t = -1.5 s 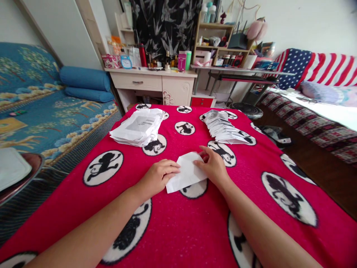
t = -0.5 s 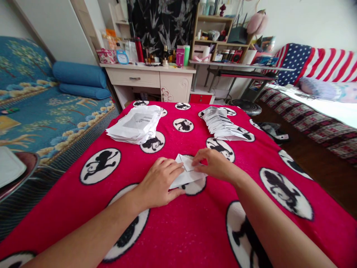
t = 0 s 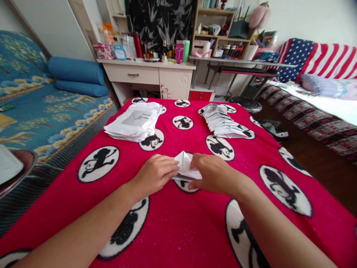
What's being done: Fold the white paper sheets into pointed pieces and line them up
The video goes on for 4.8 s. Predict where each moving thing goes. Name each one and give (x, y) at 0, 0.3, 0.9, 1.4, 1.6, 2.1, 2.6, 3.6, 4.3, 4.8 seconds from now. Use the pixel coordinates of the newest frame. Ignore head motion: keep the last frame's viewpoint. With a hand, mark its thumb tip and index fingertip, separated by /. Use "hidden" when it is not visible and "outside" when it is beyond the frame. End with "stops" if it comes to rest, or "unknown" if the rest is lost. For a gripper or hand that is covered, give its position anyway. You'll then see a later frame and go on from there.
white folded paper sheet: (184, 167) (183, 167) (183, 168) (182, 167) (180, 165) (179, 166) (176, 173) (177, 175) stops
left hand: (176, 173)/(181, 169) (172, 167)/(177, 163) (168, 171)/(173, 170) (169, 171)/(174, 171) (168, 168)/(174, 169) (165, 156)/(166, 152) (161, 160)/(164, 162) (169, 169)/(173, 168) (170, 188)/(174, 167) (171, 188)/(178, 172)
right hand: (191, 184)/(192, 170) (196, 168)/(194, 169) (196, 169)/(195, 165) (193, 182)/(191, 174) (192, 178)/(188, 175) (194, 157)/(194, 162) (192, 167)/(189, 165) (189, 168)/(188, 167) (193, 178)/(188, 171) (186, 184)/(186, 180)

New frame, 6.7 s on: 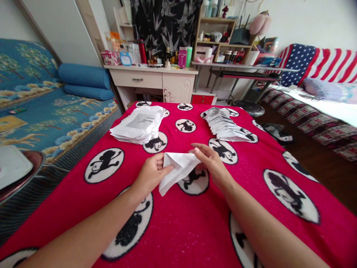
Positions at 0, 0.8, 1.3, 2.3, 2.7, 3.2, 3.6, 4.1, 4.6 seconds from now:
white folded paper sheet: (178, 168) (173, 168) (171, 167) (173, 159) (174, 176) (176, 182) (178, 181) (182, 169) (181, 172)
left hand: (178, 166)/(175, 158) (175, 162)/(175, 166) (175, 161)/(174, 161) (175, 161)/(171, 153) (180, 168)/(175, 159) (171, 158)/(168, 160) (166, 154)/(163, 161) (181, 166)/(181, 163) (180, 167)/(180, 165)
right hand: (193, 151)/(190, 146) (183, 168)/(183, 168) (181, 169)/(182, 171) (180, 164)/(182, 158) (181, 174)/(185, 176) (183, 181)/(186, 180) (186, 179)/(190, 179) (181, 172)/(186, 175) (178, 174)/(184, 178)

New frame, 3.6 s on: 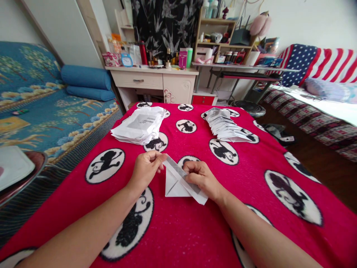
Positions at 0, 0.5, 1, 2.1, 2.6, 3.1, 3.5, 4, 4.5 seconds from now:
white folded paper sheet: (178, 182) (183, 169) (182, 172) (176, 172) (178, 172) (175, 172) (176, 176) (181, 169) (181, 169)
left hand: (166, 154)/(163, 162) (181, 166)/(182, 163) (181, 167)/(181, 165) (178, 174)/(178, 165) (175, 171)/(175, 163) (172, 169)/(174, 158) (170, 167)/(171, 158) (169, 164)/(179, 163) (171, 174)/(181, 173)
right hand: (187, 180)/(190, 180) (182, 172)/(186, 175) (178, 174)/(185, 178) (174, 182)/(180, 179) (182, 170)/(187, 175) (182, 172)/(183, 173) (187, 170)/(184, 167) (195, 167)/(187, 162) (192, 177)/(185, 173)

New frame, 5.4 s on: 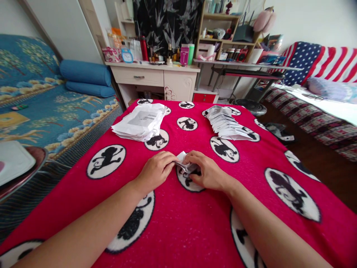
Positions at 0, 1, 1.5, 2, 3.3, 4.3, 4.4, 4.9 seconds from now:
white folded paper sheet: (182, 164) (184, 175) (185, 175) (186, 176) (184, 177) (189, 178) (190, 178) (188, 167)
left hand: (173, 163)/(180, 163) (176, 168)/(176, 167) (184, 173)/(181, 162) (180, 168)/(180, 163) (176, 165)/(181, 164) (189, 190)/(192, 167) (191, 193)/(194, 169) (177, 172)/(189, 164)
right hand: (192, 175)/(183, 166) (190, 164)/(190, 165) (191, 168)/(187, 167) (189, 166)/(187, 167) (189, 165)/(184, 162) (192, 164)/(189, 161) (191, 162)/(190, 160) (190, 155)/(191, 158)

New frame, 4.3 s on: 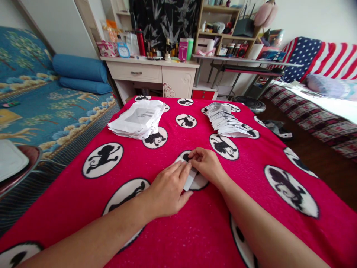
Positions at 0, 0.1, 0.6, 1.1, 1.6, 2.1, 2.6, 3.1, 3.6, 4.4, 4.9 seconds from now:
white folded paper sheet: (189, 176) (189, 176) (187, 165) (174, 155) (183, 179) (180, 173) (181, 171) (179, 170) (182, 171) (181, 171) (178, 175)
left hand: (189, 188)/(192, 165) (190, 191)/(193, 167) (176, 170)/(188, 162) (178, 157)/(174, 146) (180, 169)/(178, 155) (178, 162)/(174, 157) (178, 160)/(175, 157) (175, 158)/(175, 155) (178, 160)/(177, 156) (177, 160)/(177, 157) (175, 159)/(174, 158)
right hand: (191, 162)/(188, 159) (190, 160)/(189, 158) (189, 153)/(190, 156) (183, 154)/(182, 153) (182, 162)/(180, 155) (179, 165)/(182, 160) (184, 158)/(185, 160) (181, 165)/(183, 157) (182, 161)/(185, 158) (183, 155)/(185, 156) (180, 163)/(182, 154)

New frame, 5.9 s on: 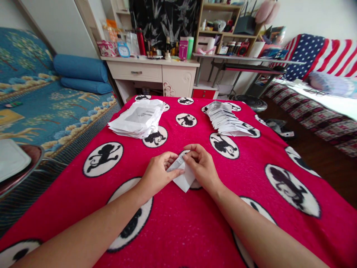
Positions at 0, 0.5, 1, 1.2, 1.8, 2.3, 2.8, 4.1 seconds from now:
white folded paper sheet: (184, 172) (178, 165) (178, 162) (179, 165) (180, 169) (178, 172) (177, 174) (177, 177)
left hand: (184, 171)/(179, 159) (179, 160)/(173, 157) (176, 156)/(174, 153) (178, 158)/(176, 148) (178, 156)/(180, 148) (177, 157)/(179, 152) (178, 159)/(179, 156) (181, 162)/(179, 161)
right hand: (183, 156)/(184, 150) (179, 159)/(183, 153) (183, 157)/(186, 150) (187, 152)/(187, 152) (188, 152)/(187, 155) (185, 154)/(184, 157) (183, 156)/(182, 160) (181, 161)/(180, 163)

